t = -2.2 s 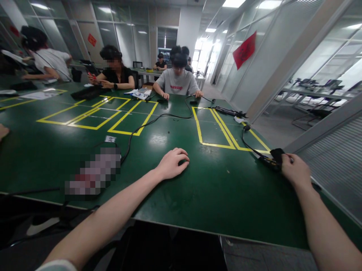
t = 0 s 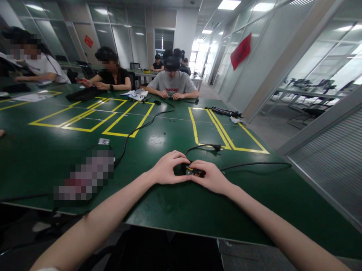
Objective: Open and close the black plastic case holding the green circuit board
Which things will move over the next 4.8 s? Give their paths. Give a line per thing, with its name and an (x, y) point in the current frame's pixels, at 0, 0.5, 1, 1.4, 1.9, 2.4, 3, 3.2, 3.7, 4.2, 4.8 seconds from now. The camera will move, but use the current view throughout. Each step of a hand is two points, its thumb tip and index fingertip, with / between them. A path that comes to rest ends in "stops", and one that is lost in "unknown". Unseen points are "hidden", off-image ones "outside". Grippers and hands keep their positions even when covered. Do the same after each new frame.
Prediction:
black plastic case lid: (186, 166) (184, 165) (183, 162) (184, 157) (187, 155) stops
black plastic case base: (188, 172) (188, 170) (187, 174) (188, 181) (188, 176) stops
green circuit board with power cables: (193, 171) (195, 166) (195, 165) (193, 169) (192, 170) (190, 165) (189, 162) (188, 163) (188, 173) stops
left hand: (190, 179)/(190, 166) (189, 175)/(189, 166) (182, 180)/(188, 164) (181, 176)/(184, 164) (177, 165)/(181, 164) (179, 164)/(179, 165) (179, 163)/(181, 163) (178, 162)/(180, 162) (177, 172)/(179, 173) (177, 174)/(181, 176) (177, 172)/(178, 174)
right hand: (188, 176)/(187, 172) (189, 171)/(188, 165) (187, 168)/(185, 164) (184, 172)/(184, 166) (185, 173)/(185, 166) (188, 169)/(188, 162) (188, 166)/(187, 158) (198, 162)/(196, 163) (200, 172)/(198, 177) (199, 175)/(196, 177) (196, 180)/(194, 176)

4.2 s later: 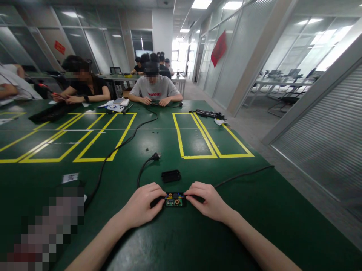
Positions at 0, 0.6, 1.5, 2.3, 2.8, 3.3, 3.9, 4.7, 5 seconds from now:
black plastic case lid: (171, 176) (171, 176) (171, 175) (172, 180) (173, 189) (174, 190) (174, 190) (178, 188) (174, 191)
black plastic case base: (175, 202) (174, 201) (173, 194) (173, 194) (173, 194) (174, 195) (174, 195) (179, 196) (175, 197)
green circuit board with power cables: (175, 200) (173, 197) (173, 190) stops
left hand: (163, 200)/(168, 201) (163, 197)/(164, 199) (160, 177)/(161, 176) (162, 180)/(163, 179) (158, 184)/(162, 185) (167, 185)/(167, 188) (171, 184)/(169, 188) (176, 192)/(180, 182) (176, 196)/(177, 186)
right hand: (187, 197)/(184, 199) (183, 204)/(182, 198) (179, 177)/(179, 172) (180, 181)/(183, 179) (184, 182)/(185, 187) (179, 186)/(179, 188) (179, 181)/(185, 190) (179, 182)/(177, 184) (177, 193)/(179, 197)

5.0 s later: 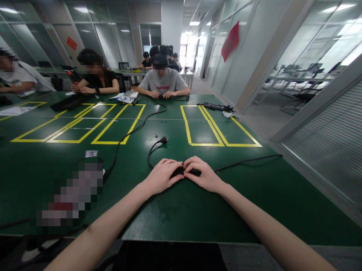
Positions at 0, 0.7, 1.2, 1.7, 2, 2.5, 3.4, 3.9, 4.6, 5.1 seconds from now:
black plastic case lid: (182, 170) (185, 172) (185, 171) (190, 168) (228, 133) (235, 138) (245, 144) (250, 145) (258, 147) (249, 144)
black plastic case base: (183, 174) (185, 177) (185, 176) (190, 172) (228, 137) (235, 141) (244, 148) stops
green circuit board with power cables: (180, 173) (180, 173) (180, 173) (180, 173) (180, 173) (180, 173) (180, 173) (180, 173) (180, 173) (246, 148)
left hand: (183, 177)/(184, 169) (179, 176)/(182, 174) (181, 177)/(183, 169) (182, 173)/(189, 163) (180, 175)/(188, 166) (180, 177)/(186, 172) (181, 179)/(184, 179) stops
right hand: (184, 173)/(186, 177) (184, 178)/(183, 173) (184, 179)/(182, 170) (186, 176)/(185, 166) (224, 138)/(227, 133) unknown

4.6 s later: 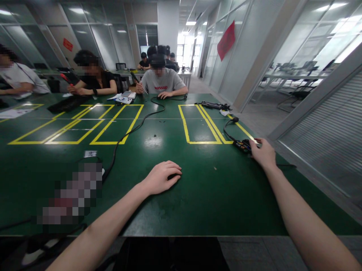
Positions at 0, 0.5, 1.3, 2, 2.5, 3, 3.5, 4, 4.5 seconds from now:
black plastic case lid: (255, 144) (246, 141) (246, 141) (246, 141) (247, 142) (242, 143) (183, 163) (174, 159) (174, 159)
black plastic case base: (242, 148) (242, 148) (242, 148) (242, 148) (239, 147) (236, 150) (180, 175) (181, 196) (181, 196)
green circuit board with power cables: (243, 145) (243, 144) (244, 144) (241, 144) (244, 143) (242, 146) (188, 171) (179, 180) (176, 169)
left hand: (179, 176)/(182, 177) (180, 177)/(182, 178) (180, 177)/(182, 178) (180, 178)/(182, 178) (180, 178)/(183, 179) (180, 178)/(183, 179) (182, 181)/(182, 169) (180, 191)/(177, 174) (178, 174)/(177, 165)
right hand: (249, 142)/(251, 141) (237, 145)/(242, 147) (235, 146)/(239, 147) (233, 146)/(241, 151) (238, 145)/(247, 147) (232, 147)/(238, 147) (183, 177)/(182, 170) (192, 180)/(192, 176) (187, 167)/(191, 170)

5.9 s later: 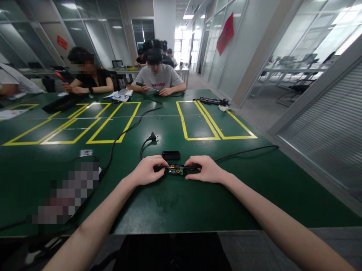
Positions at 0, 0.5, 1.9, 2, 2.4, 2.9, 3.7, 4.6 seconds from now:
black plastic case lid: (171, 155) (171, 155) (175, 156) (175, 157) (175, 158) (176, 162) (177, 162) (180, 163)
left hand: (164, 169)/(168, 170) (165, 167)/(168, 169) (166, 157)/(166, 152) (166, 157)/(166, 153) (166, 155)/(165, 153) (166, 155)/(165, 157) (170, 158)/(170, 161) (175, 165)/(178, 157)
right hand: (185, 176)/(185, 169) (183, 171)/(187, 170) (183, 156)/(183, 156) (183, 156)/(183, 156) (184, 156)/(183, 156) (184, 157)/(184, 161) (178, 169)/(178, 162) (177, 169)/(174, 162)

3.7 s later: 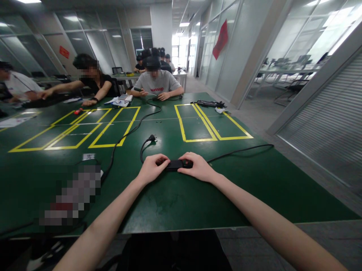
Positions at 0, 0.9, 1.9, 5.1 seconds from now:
black plastic case base: (175, 169) (178, 169) (176, 168) (226, 140)
left hand: (169, 160)/(170, 163) (175, 167)/(178, 159) (180, 173)/(176, 162) (177, 167)/(181, 163)

